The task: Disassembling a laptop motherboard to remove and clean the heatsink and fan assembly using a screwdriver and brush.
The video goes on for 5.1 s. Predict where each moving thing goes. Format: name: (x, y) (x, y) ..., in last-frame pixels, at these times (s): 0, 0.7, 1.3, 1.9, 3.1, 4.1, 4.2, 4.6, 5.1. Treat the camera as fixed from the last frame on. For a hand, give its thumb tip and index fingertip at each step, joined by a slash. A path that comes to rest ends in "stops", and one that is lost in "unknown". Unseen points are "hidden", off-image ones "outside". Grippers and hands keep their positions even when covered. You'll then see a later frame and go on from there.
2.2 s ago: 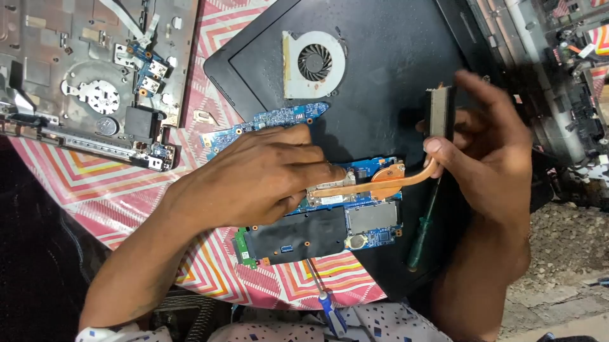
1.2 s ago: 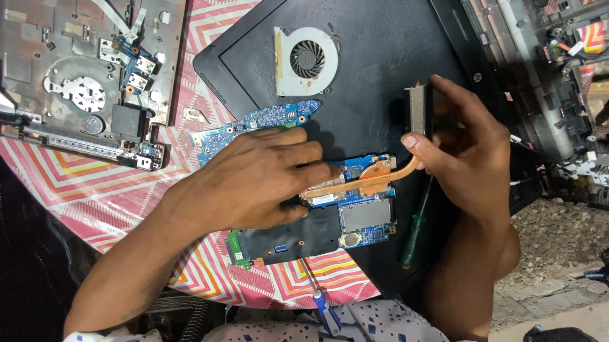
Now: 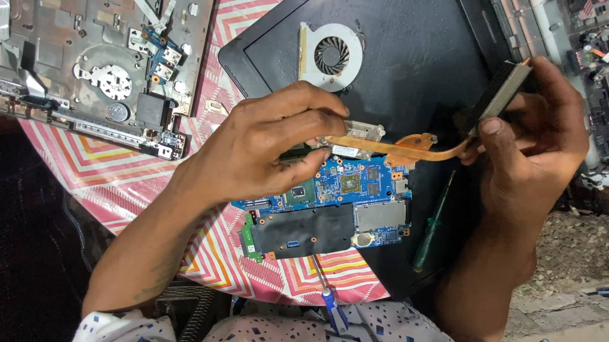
copper heatsink with heat pipe and fins: (411, 153) (409, 153) (401, 153) (404, 147) (391, 150) (383, 158) (377, 167) (384, 218) (352, 256)
left hand: (330, 144)/(341, 132) (328, 147)/(342, 133) (317, 136)/(341, 123) (314, 121)/(335, 105) (293, 124)/(322, 105) (296, 105)/(320, 87) (284, 92)/(293, 61) (190, 266)/(167, 215) outside/(342, 312)
right hand: (487, 115)/(535, 64) (487, 116)/(534, 68) (493, 122)/(497, 115) (496, 118)/(512, 89) (496, 124)/(471, 160) (498, 131)/(523, 107) (505, 155)/(538, 130) (490, 309)/(522, 287) outside/(406, 334)

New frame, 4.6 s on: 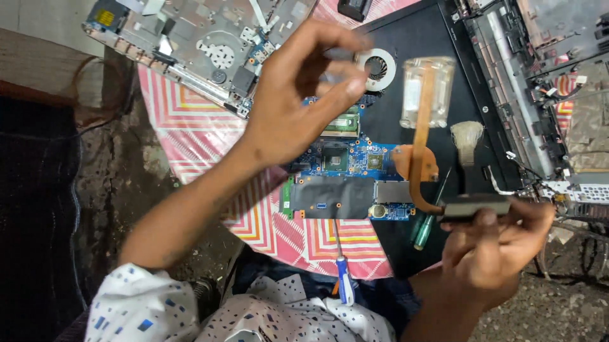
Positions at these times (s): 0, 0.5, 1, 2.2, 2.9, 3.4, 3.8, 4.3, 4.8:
copper heatsink with heat pipe and fins: (417, 161) (392, 186) (393, 195) (407, 257) (386, 238) (375, 210) (374, 208) (373, 206) (370, 204)
left hand: (363, 78)/(360, 52) (381, 252)/(380, 226) (364, 248)/(370, 221) (360, 291)/(371, 256) (348, 275)/(350, 236) (339, 252)/(339, 212) (339, 250)/(338, 211) (336, 240)/(337, 208) (336, 240)/(336, 205)
right hand: (491, 214)/(512, 208) (404, 260)/(424, 261) (380, 264)/(387, 260) (484, 265)/(491, 253) (450, 255)/(467, 244) (425, 227)/(442, 216) (420, 225)/(438, 216) (420, 222)/(431, 212) (427, 224)/(438, 212)

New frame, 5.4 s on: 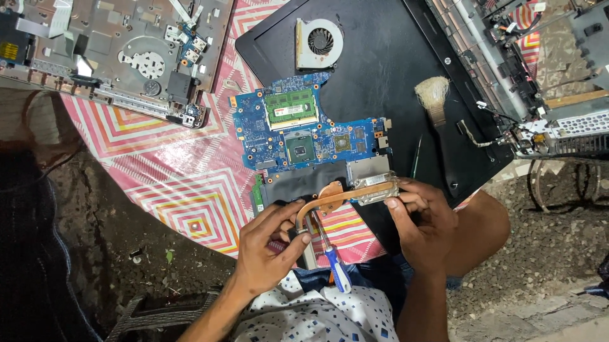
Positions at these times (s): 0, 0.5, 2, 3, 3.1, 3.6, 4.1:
right hand: (395, 200)/(405, 185) (392, 205)/(403, 190) (390, 204)/(414, 176) (389, 204)/(389, 191) (390, 204)/(390, 192) (390, 203)/(399, 182) (391, 205)/(395, 187)

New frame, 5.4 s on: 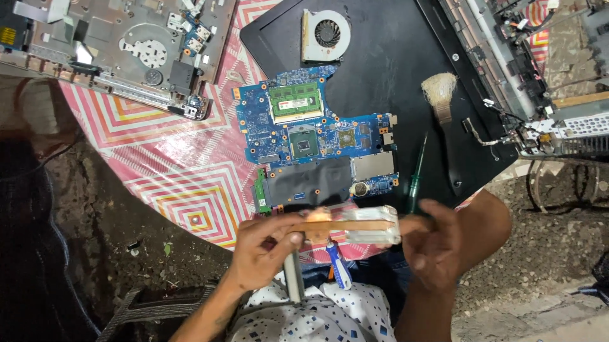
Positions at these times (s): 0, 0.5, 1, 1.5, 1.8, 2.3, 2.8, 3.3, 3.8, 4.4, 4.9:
copper heatsink with heat pipe and fins: (319, 226) (274, 217) (245, 211) (259, 225) (271, 233) (326, 202) (326, 212) (320, 204) (318, 201) (314, 198) (314, 197)
left hand: (298, 238)/(305, 223) (266, 227)/(270, 216) (258, 223)/(262, 214) (273, 235)/(287, 237) (281, 245)/(277, 239) (317, 240)/(303, 238) (329, 242)/(317, 237) (325, 235)/(316, 228) (323, 230)/(314, 227) stops
right hand: (417, 260)/(427, 203) (406, 269)/(439, 199) (394, 264)/(408, 196) (308, 305)/(305, 254) (316, 281)/(315, 252) (370, 257)/(373, 233) (329, 258)/(335, 235) (327, 253)/(326, 227) (328, 247)/(327, 224) stops

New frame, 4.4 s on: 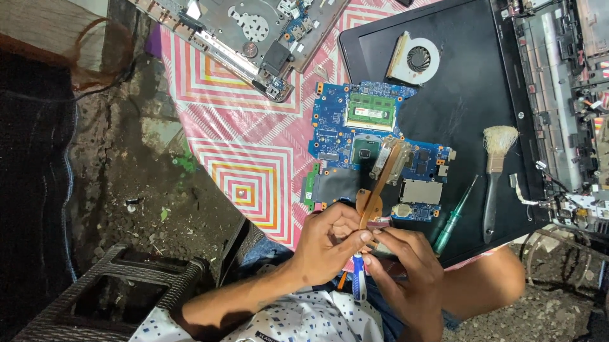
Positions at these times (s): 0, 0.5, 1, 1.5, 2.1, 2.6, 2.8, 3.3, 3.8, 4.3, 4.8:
copper heatsink with heat pipe and fins: (370, 205) (370, 204) (374, 207) (374, 208) (405, 205) (413, 203) (408, 204) (406, 206) (417, 206) (403, 208) (452, 203)
left hand: (370, 235)/(363, 229) (371, 236)/(363, 230) (373, 239)/(371, 227) (373, 239)/(371, 227) (376, 253)/(380, 236) (381, 256)/(362, 258) (381, 254)/(364, 257) (380, 256)/(364, 259) (384, 262)/(390, 212) (381, 245)/(380, 202) (379, 242)/(380, 205)
right hand: (370, 257)/(375, 231) (368, 257)/(375, 232) (370, 257)/(374, 231) (371, 256)/(373, 233) (395, 252)/(405, 231) (405, 252)/(413, 228) (401, 252)/(408, 230) (403, 254)/(406, 231) (412, 255)/(417, 234) (403, 257)/(405, 234) (431, 251)/(447, 231)

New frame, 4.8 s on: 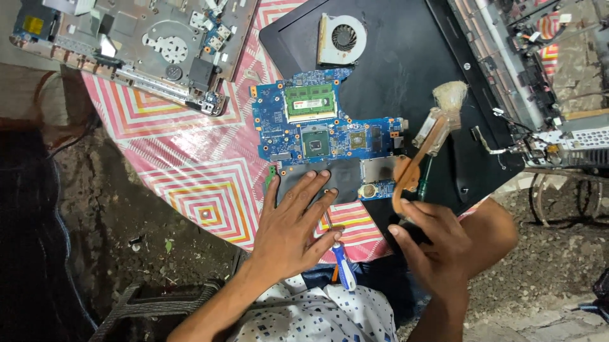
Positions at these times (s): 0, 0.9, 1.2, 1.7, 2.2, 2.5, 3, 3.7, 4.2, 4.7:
copper heatsink with heat pipe and fins: (406, 174) (339, 200) (340, 197) (330, 247) (412, 226) (407, 205) (423, 249) (330, 207) (332, 139) (318, 134)
left hand: (341, 230)/(336, 193) (317, 227)/(319, 210) (329, 239)/(316, 201) (304, 220)/(286, 171) (350, 200)/(353, 188) (345, 207)/(346, 188) (390, 227)/(393, 204) (311, 220)/(316, 218) (321, 141)/(306, 160) (301, 132)/(294, 146)
right hand: (396, 227)/(406, 203) (338, 252)/(338, 231) (331, 253)/(335, 236) (356, 300)/(359, 289) (481, 270)/(442, 235) (484, 237)/(450, 214) (428, 321)/(414, 271) (309, 293)/(313, 251) (405, 192)/(419, 164) (383, 152)/(390, 124)

